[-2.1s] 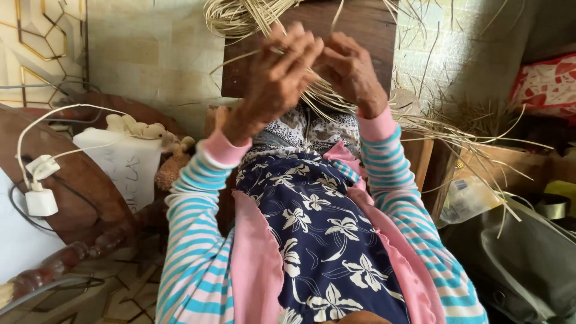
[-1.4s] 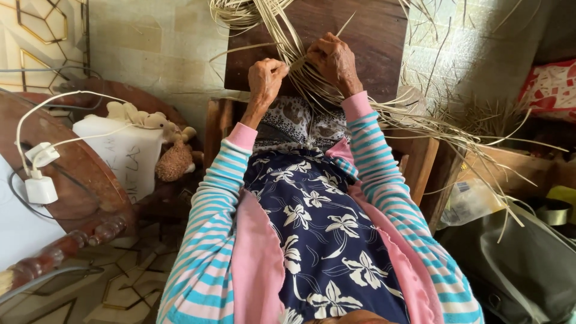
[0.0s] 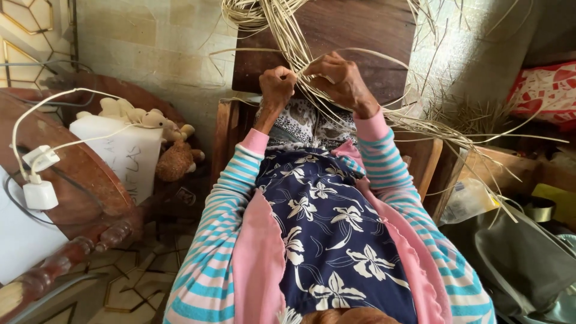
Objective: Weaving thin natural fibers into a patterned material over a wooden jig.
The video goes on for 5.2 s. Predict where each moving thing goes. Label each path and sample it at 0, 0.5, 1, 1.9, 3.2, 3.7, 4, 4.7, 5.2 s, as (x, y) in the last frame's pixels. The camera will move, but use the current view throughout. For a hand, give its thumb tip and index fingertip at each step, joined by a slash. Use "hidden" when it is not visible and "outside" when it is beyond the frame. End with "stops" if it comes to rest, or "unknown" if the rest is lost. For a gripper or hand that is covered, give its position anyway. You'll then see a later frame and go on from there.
bundle of pale straw fibers: (302, 74) (300, 75) (305, 73) (306, 72) (309, 70) (310, 79) (306, 74) (312, 66) (309, 66)
left hand: (292, 74)/(296, 79) (295, 73)/(295, 78) (292, 75)/(292, 78) (295, 76)/(294, 77) (301, 69)/(291, 71) (303, 66)/(300, 72) (302, 69)/(298, 77) (310, 64)/(309, 72) (303, 67)/(294, 75)
right hand: (313, 73)/(310, 72) (303, 72)/(297, 70) (315, 68)/(315, 65) (318, 59)/(325, 60) (319, 60)/(324, 63) (320, 79)/(321, 78) (312, 82)/(315, 83) (317, 69)/(321, 76) (317, 68)/(317, 75)

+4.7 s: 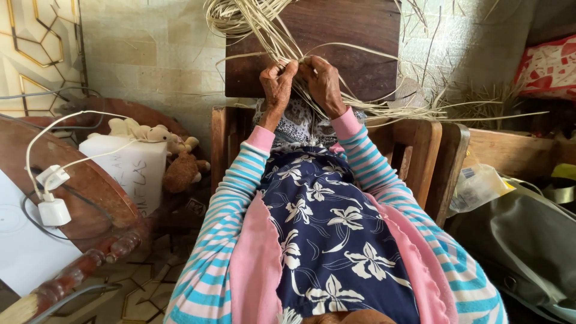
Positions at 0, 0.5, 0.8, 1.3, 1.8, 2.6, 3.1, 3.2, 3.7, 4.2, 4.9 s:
bundle of pale straw fibers: (296, 65) (294, 65) (297, 70) (284, 60) (288, 66) (291, 67) (296, 66) (298, 63) (297, 67) (296, 67) (302, 68)
left hand: (294, 63)/(295, 71) (290, 68)/(282, 77) (288, 65)/(290, 69) (293, 65)/(289, 73) (291, 64)/(288, 68) (291, 63)/(285, 70) (291, 63)/(287, 73) (291, 63)/(286, 72) (297, 66)/(288, 71) (299, 64)/(295, 71) (300, 63)/(286, 76)
right hand: (301, 67)/(306, 74) (301, 66)/(302, 73) (306, 74)/(305, 77) (290, 62)/(292, 60) (297, 70)/(298, 72) (297, 72)/(301, 73) (310, 73)/(313, 77) (308, 74)/(311, 74) (307, 66)/(310, 70) (297, 56)/(303, 63) (309, 65)/(318, 70)

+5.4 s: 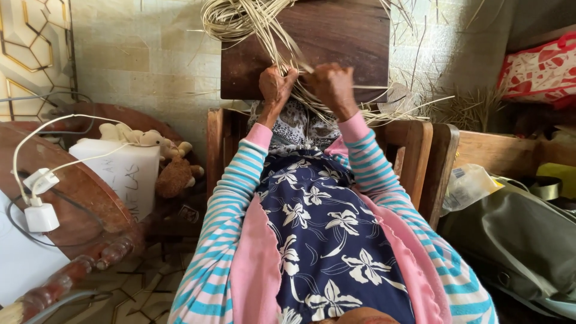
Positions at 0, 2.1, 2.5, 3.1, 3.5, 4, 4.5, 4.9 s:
left hand: (293, 69)/(284, 75) (289, 66)/(287, 67) (290, 60)/(287, 68) (286, 69)/(280, 79) (280, 77)/(279, 84) (285, 74)/(279, 84) (277, 75)/(277, 82) (276, 76)/(267, 88)
right hand: (316, 74)/(321, 79) (407, 70)/(422, 64) (300, 87)/(297, 74) stops

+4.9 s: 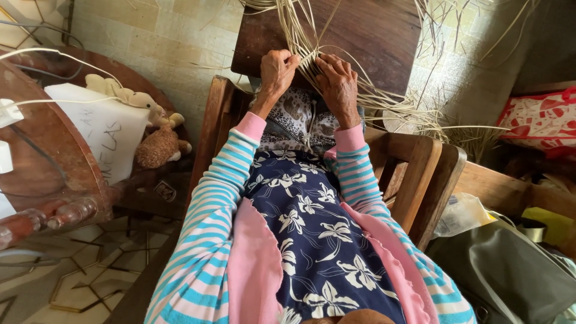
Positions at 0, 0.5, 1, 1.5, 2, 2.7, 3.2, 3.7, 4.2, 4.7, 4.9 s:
left hand: (293, 58)/(282, 68) (293, 61)/(287, 72) (301, 59)/(299, 66) (297, 62)/(292, 70) (296, 64)/(293, 70) (301, 68)/(305, 66) (300, 64)/(298, 70) (303, 68)/(305, 64) (297, 72)/(306, 66) (308, 66)/(305, 69) (307, 67)/(303, 67)
right hand: (318, 76)/(317, 59) (320, 76)/(316, 59) (309, 72)/(307, 66) (305, 73)/(310, 72) (307, 72)/(312, 74) (305, 55)/(315, 68) (302, 52)/(307, 54) (302, 62)/(299, 60) (301, 68)/(298, 56) (306, 59)/(299, 53) (305, 61)/(303, 61)

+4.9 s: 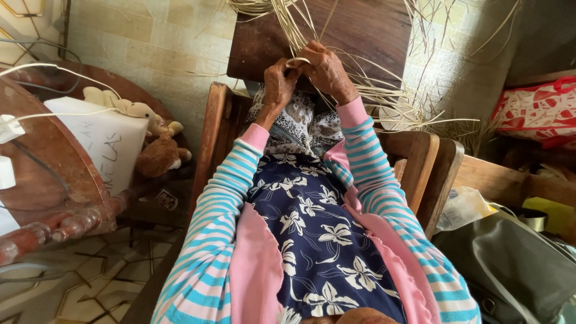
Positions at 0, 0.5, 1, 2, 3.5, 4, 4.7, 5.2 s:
right hand: (298, 62)/(297, 62) (311, 42)/(312, 53) (303, 59)/(305, 60) (307, 71)/(315, 75) (307, 66)/(315, 75) (306, 50)/(308, 53) (302, 62)/(311, 60) (303, 70)/(309, 71)

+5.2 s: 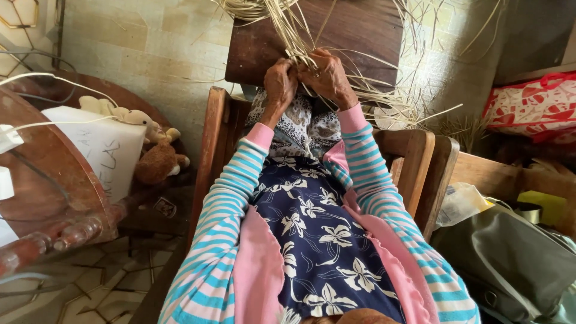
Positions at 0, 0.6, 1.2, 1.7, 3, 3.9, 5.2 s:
left hand: (295, 67)/(295, 65) (298, 64)/(291, 72) (293, 66)/(294, 70) (295, 63)/(293, 70) (301, 63)/(297, 60) (302, 63)/(298, 66) (298, 65)/(298, 76)
right hand: (301, 72)/(308, 73) (298, 82)/(306, 78) (314, 69)/(317, 67) (310, 72)/(323, 84) (302, 52)/(311, 59) (303, 59)/(302, 60) (314, 65)/(318, 73)

